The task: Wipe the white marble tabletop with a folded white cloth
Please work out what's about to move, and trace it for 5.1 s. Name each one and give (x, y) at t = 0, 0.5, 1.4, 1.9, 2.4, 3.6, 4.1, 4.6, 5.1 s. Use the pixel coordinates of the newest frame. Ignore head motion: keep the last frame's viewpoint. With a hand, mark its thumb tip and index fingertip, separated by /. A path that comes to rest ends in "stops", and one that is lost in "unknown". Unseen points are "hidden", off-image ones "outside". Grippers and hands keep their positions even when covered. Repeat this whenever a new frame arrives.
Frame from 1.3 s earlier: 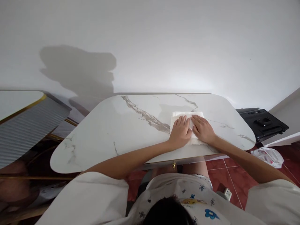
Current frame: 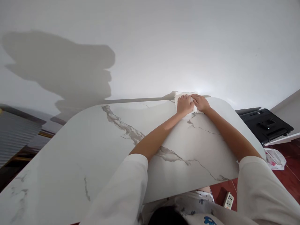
white cloth: (188, 103) (191, 119) (214, 141) (198, 108) (195, 103) (222, 134) (206, 105) (205, 106) (224, 149)
left hand: (192, 101)/(192, 97) (195, 119)/(194, 112) (220, 140)/(219, 130) (201, 106)/(202, 104) (198, 102)/(198, 98) (230, 136)/(226, 124) (213, 105)/(212, 100) (211, 108)/(211, 103) (230, 151)/(228, 138)
right hand: (194, 99)/(189, 96) (197, 116)/(191, 110) (222, 136)/(213, 128) (204, 106)/(198, 101) (200, 101)/(196, 97) (229, 130)/(222, 122) (213, 104)/(209, 99) (213, 106)/(208, 102) (233, 146)/(225, 135)

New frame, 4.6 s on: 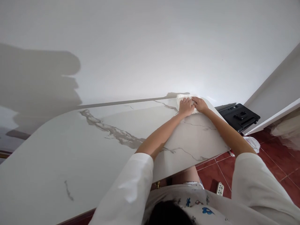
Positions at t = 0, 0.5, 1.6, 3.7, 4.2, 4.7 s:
white cloth: (187, 104) (205, 137) (193, 101) (143, 117) (137, 127) (143, 135)
left hand: (192, 104)/(192, 101) (208, 138)/(207, 127) (197, 99)/(198, 97) (127, 81)/(136, 85) (132, 90)/(144, 91) (150, 130)/(151, 126)
right hand: (195, 103)/(190, 100) (211, 134)/(204, 126) (199, 99)/(196, 97) unknown

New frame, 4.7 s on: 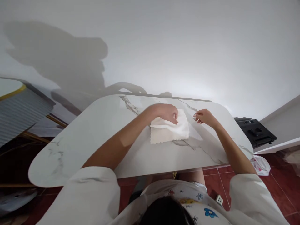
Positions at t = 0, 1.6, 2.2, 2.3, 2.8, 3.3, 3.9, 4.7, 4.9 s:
white cloth: (170, 128) (170, 122) (166, 125) (168, 125) (183, 102) (182, 113) (167, 134) (91, 120) (110, 104)
left hand: (177, 125)/(177, 121) (169, 105)/(167, 106) (168, 115)/(163, 114) (170, 116)/(165, 114) (178, 94)/(174, 85) (173, 98)/(169, 99) (167, 131)/(167, 121) (87, 113)/(91, 105) (109, 98)/(112, 93)
right hand: (194, 115)/(194, 118) (197, 110)/(197, 104) (187, 112)/(184, 110) (189, 120)/(186, 116) (203, 98)/(197, 92) unknown

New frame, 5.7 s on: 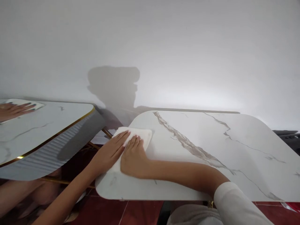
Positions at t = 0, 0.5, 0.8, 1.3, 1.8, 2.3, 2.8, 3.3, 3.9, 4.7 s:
white cloth: (130, 148) (144, 165) (155, 130) (158, 115) (151, 134) (146, 175) (165, 131) (168, 115) (167, 122) (165, 163)
left hand: (124, 147)/(131, 133) (140, 157)/(147, 142) (153, 127)/(156, 119) (156, 112)/(158, 108) (147, 132)/(152, 123) (141, 170)/(149, 152) (163, 127)/(165, 121) (167, 111)/(168, 108) (165, 119)/(168, 114) (164, 157)/(167, 142)
right hand: (124, 156)/(128, 141) (142, 169)/(145, 150) (153, 129)/(156, 122) (157, 113)/(159, 108) (148, 136)/(151, 126) (144, 183)/(145, 162) (165, 132)/(166, 124) (168, 114)/(169, 110) (166, 123)/(169, 116) (165, 166)/(167, 149)

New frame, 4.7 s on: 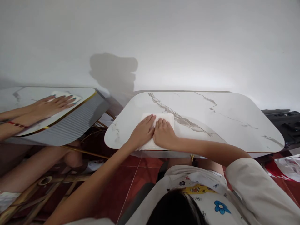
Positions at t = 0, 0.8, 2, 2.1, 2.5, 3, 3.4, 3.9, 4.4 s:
white cloth: (155, 131) (168, 95) (165, 131) (167, 133) (173, 108) (174, 95) (175, 95) (173, 115) (174, 137)
left hand: (154, 126)/(157, 116) (166, 92)/(168, 88) (163, 130)/(166, 119) (165, 129)/(166, 119) (171, 103)/(172, 99) (173, 91)/(174, 89) (173, 91)/(175, 90) (171, 110)/(173, 104) (174, 133)/(175, 121)
right hand: (155, 132)/(157, 120) (167, 94)/(169, 89) (164, 135)/(167, 122) (166, 135)/(168, 123) (173, 107)/(173, 100) (175, 93)/(175, 90) (175, 93)/(175, 91) (173, 113)/(174, 106) (176, 139)/(175, 126)

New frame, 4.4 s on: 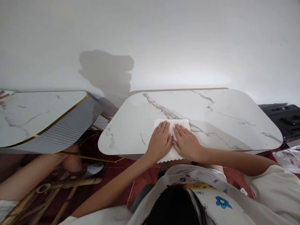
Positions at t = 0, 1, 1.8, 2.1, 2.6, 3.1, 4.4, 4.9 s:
white cloth: (171, 139) (177, 93) (175, 121) (178, 142) (185, 127) (188, 97) (193, 136) (192, 104)
left hand: (170, 135)/(171, 122) (175, 89)/(177, 89) (175, 120)/(174, 111) (179, 140)/(177, 127) (186, 127)/(184, 116) (187, 95)/(188, 90) (195, 134)/(193, 121) (192, 100)/(192, 95)
right hand: (173, 140)/(172, 127) (179, 88)/(178, 88) (179, 120)/(179, 110) (183, 140)/(181, 127) (189, 125)/(188, 115) (191, 95)/(191, 89) (198, 134)/(196, 121) (195, 101)/(195, 95)

